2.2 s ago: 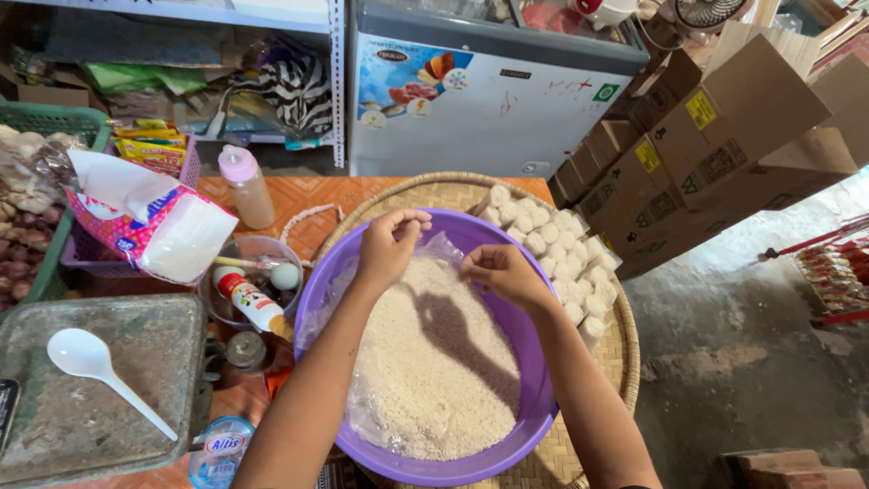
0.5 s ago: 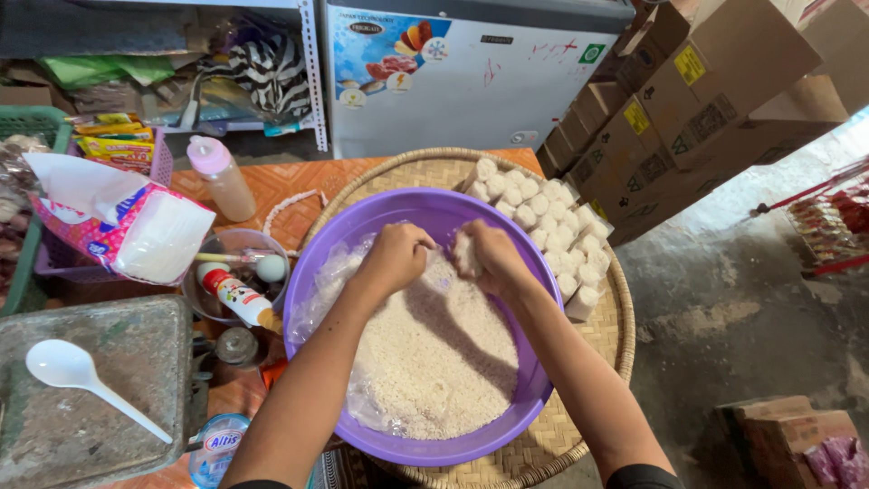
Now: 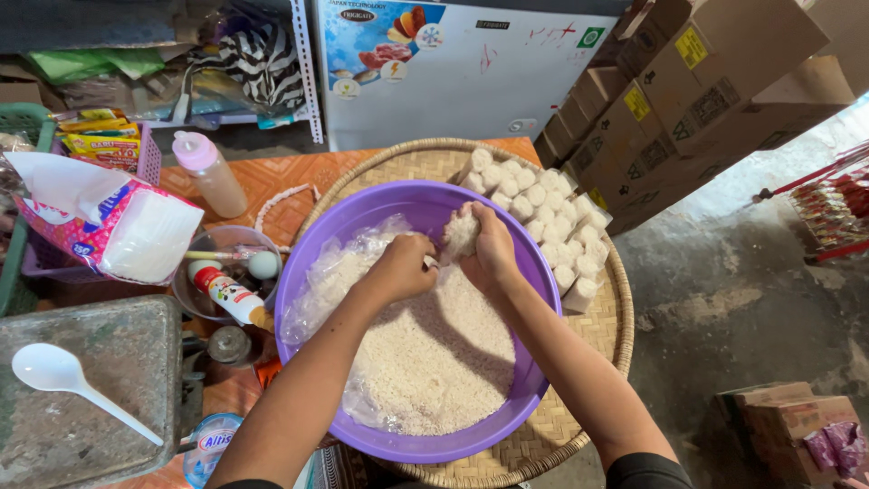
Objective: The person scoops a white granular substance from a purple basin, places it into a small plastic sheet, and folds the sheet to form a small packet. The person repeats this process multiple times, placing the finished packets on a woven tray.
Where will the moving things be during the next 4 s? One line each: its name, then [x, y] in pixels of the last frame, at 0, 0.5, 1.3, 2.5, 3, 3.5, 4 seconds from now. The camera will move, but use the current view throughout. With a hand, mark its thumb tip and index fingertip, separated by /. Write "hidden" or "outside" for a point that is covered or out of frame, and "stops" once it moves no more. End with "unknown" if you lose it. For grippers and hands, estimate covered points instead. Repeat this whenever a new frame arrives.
left hand: [432, 270]/[438, 258] [437, 270]/[438, 259] [416, 248]/[425, 248] [421, 258]/[426, 256] [437, 273]/[435, 266] [446, 270]/[440, 259] [428, 264]/[436, 257]
right hand: [475, 202]/[462, 206] [470, 208]/[458, 222] [427, 266]/[425, 259] [465, 219]/[460, 231] [474, 207]/[457, 215] [473, 209]/[460, 220] [458, 214]/[444, 226]

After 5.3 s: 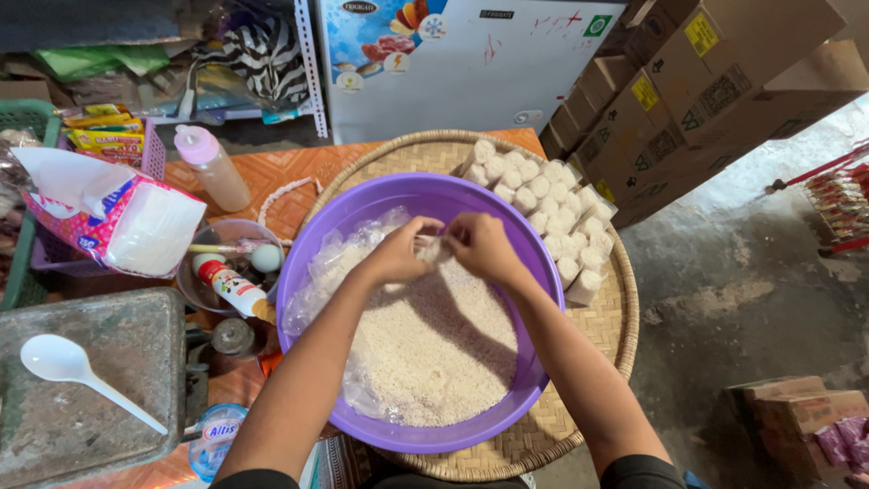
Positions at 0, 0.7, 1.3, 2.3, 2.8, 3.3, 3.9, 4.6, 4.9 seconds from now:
small clear plastic rice packet: [430, 249] [444, 231] [464, 237] [606, 265] [606, 269] stops
left hand: [446, 264]/[441, 230] [448, 259]/[446, 230] [467, 260]/[470, 229] [424, 215]/[426, 203] [393, 190]/[392, 177] [384, 196]/[384, 184] [419, 223]/[425, 205] [423, 215]/[424, 201] [415, 218]/[414, 203]
right hand: [451, 241]/[448, 240] [460, 239]/[460, 235] [481, 244]/[483, 243] [623, 264]/[625, 258] [575, 229]/[567, 231] [416, 221]/[413, 229] [460, 205]/[452, 212] [458, 210]/[450, 211] [446, 215]/[440, 216]

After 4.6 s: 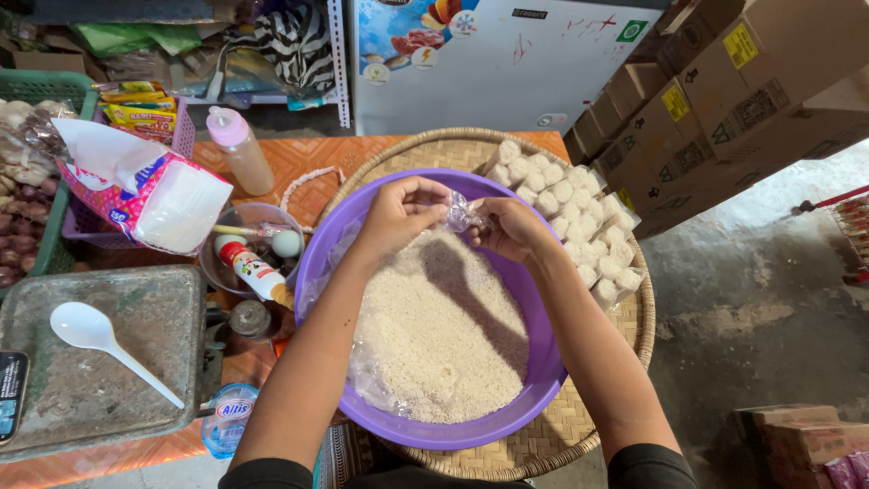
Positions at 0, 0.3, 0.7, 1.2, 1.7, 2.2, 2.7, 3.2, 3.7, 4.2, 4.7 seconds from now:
small clear plastic rice packet: [462, 213] [455, 215] [447, 213] [439, 216] [443, 237] [453, 250] [451, 253] [451, 252] [446, 248] [449, 264] [457, 264]
left hand: [445, 210]/[446, 196] [436, 212]/[436, 197] [433, 224]/[435, 211] [420, 210]/[430, 204] [433, 229]/[444, 227] [443, 250]/[447, 246] [447, 252]/[449, 248] [449, 251]/[451, 241] [444, 250]/[452, 240] [440, 253]/[452, 246] [447, 256]/[460, 250]
right hand: [480, 207]/[472, 207] [467, 211]/[461, 212] [454, 219]/[459, 206] [431, 269]/[438, 269] [473, 261]/[465, 270] [488, 180]/[477, 188] [488, 186]/[475, 195] [479, 200]/[468, 208] [454, 259]/[439, 242] [459, 316]/[474, 325] [493, 260]/[484, 263]

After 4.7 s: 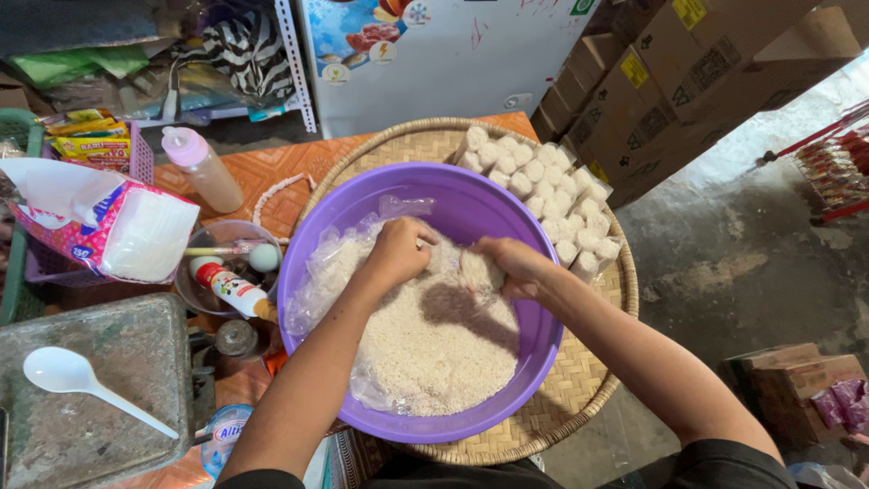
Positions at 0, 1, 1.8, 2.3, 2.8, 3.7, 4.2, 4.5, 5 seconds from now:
small clear plastic rice packet: [436, 254] [435, 245] [444, 250] [444, 249] [448, 239] [582, 267] stops
left hand: [425, 248]/[437, 240] [425, 252]/[434, 250] [432, 248]/[442, 243] [437, 247]/[444, 240] [430, 232]/[444, 220] [426, 219]/[432, 201] [396, 196]/[392, 194] [391, 209]/[386, 204] [429, 227]/[415, 197]
right hand: [471, 246]/[463, 250] [444, 216]/[430, 229] [457, 254]/[456, 254] [467, 237]/[451, 237] [460, 235]/[455, 237] [591, 274]/[594, 265] [541, 231]/[541, 215] [423, 215]/[420, 197] [430, 215]/[429, 212]

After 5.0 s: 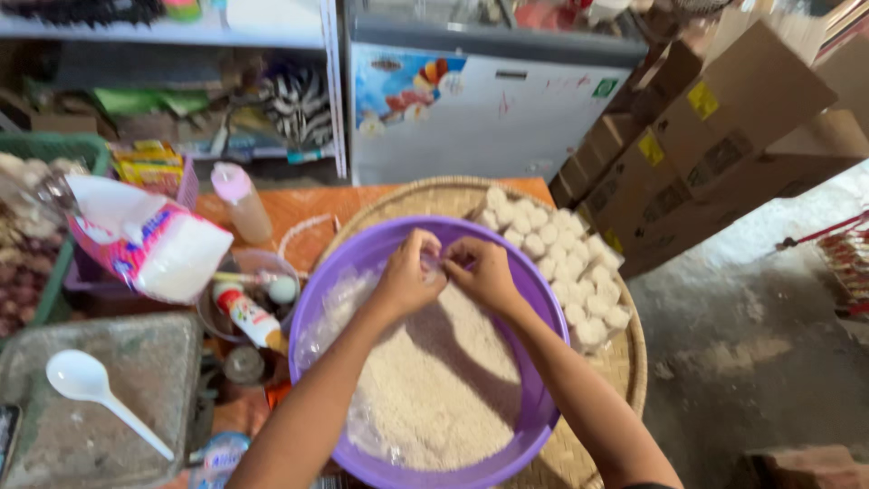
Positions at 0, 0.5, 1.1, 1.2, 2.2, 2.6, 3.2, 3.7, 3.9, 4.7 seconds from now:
small clear plastic rice packet: [434, 261] [434, 265] [434, 272] [436, 284] [453, 309] [452, 304] [449, 293] [447, 284] [434, 284] [457, 305]
left hand: [444, 275]/[433, 245] [421, 265]/[429, 260] [427, 267]/[434, 264] [429, 272]/[436, 268] [454, 316]/[452, 310] [459, 315]/[455, 307] [451, 305]/[452, 304] [438, 284]/[443, 273] [427, 278]/[434, 269] [444, 299]/[450, 288]
right hand: [445, 263]/[445, 260] [448, 256]/[447, 258] [440, 312]/[445, 338] [457, 282]/[449, 295] [497, 250]/[486, 264] [491, 256]/[482, 267] [468, 270]/[456, 273] [449, 296]/[448, 279] [462, 322]/[467, 299] [489, 254]/[482, 262]

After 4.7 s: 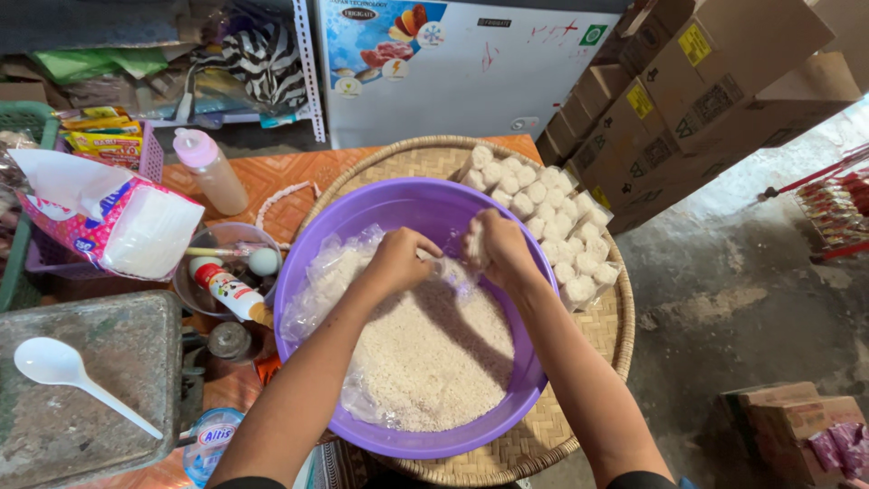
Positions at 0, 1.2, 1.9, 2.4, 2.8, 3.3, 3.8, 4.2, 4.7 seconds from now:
small clear plastic rice packet: [447, 270] [446, 274] [442, 271] [432, 269] [431, 246] [440, 240] [574, 242] [613, 303] [592, 303]
left hand: [433, 265]/[439, 253] [449, 280]/[446, 271] [441, 278]/[439, 269] [433, 259]/[433, 248] [440, 274]/[437, 253] [450, 265]/[437, 256] [446, 259]/[455, 240] [443, 245]/[449, 228] [394, 198]/[397, 183]
right hand: [479, 217]/[472, 225] [477, 210]/[468, 227] [464, 227]/[453, 232] [446, 272]/[437, 262] [447, 250]/[443, 241] [460, 246]/[460, 239] [610, 251]/[607, 243] [642, 307]/[636, 297] [617, 268]/[615, 258]

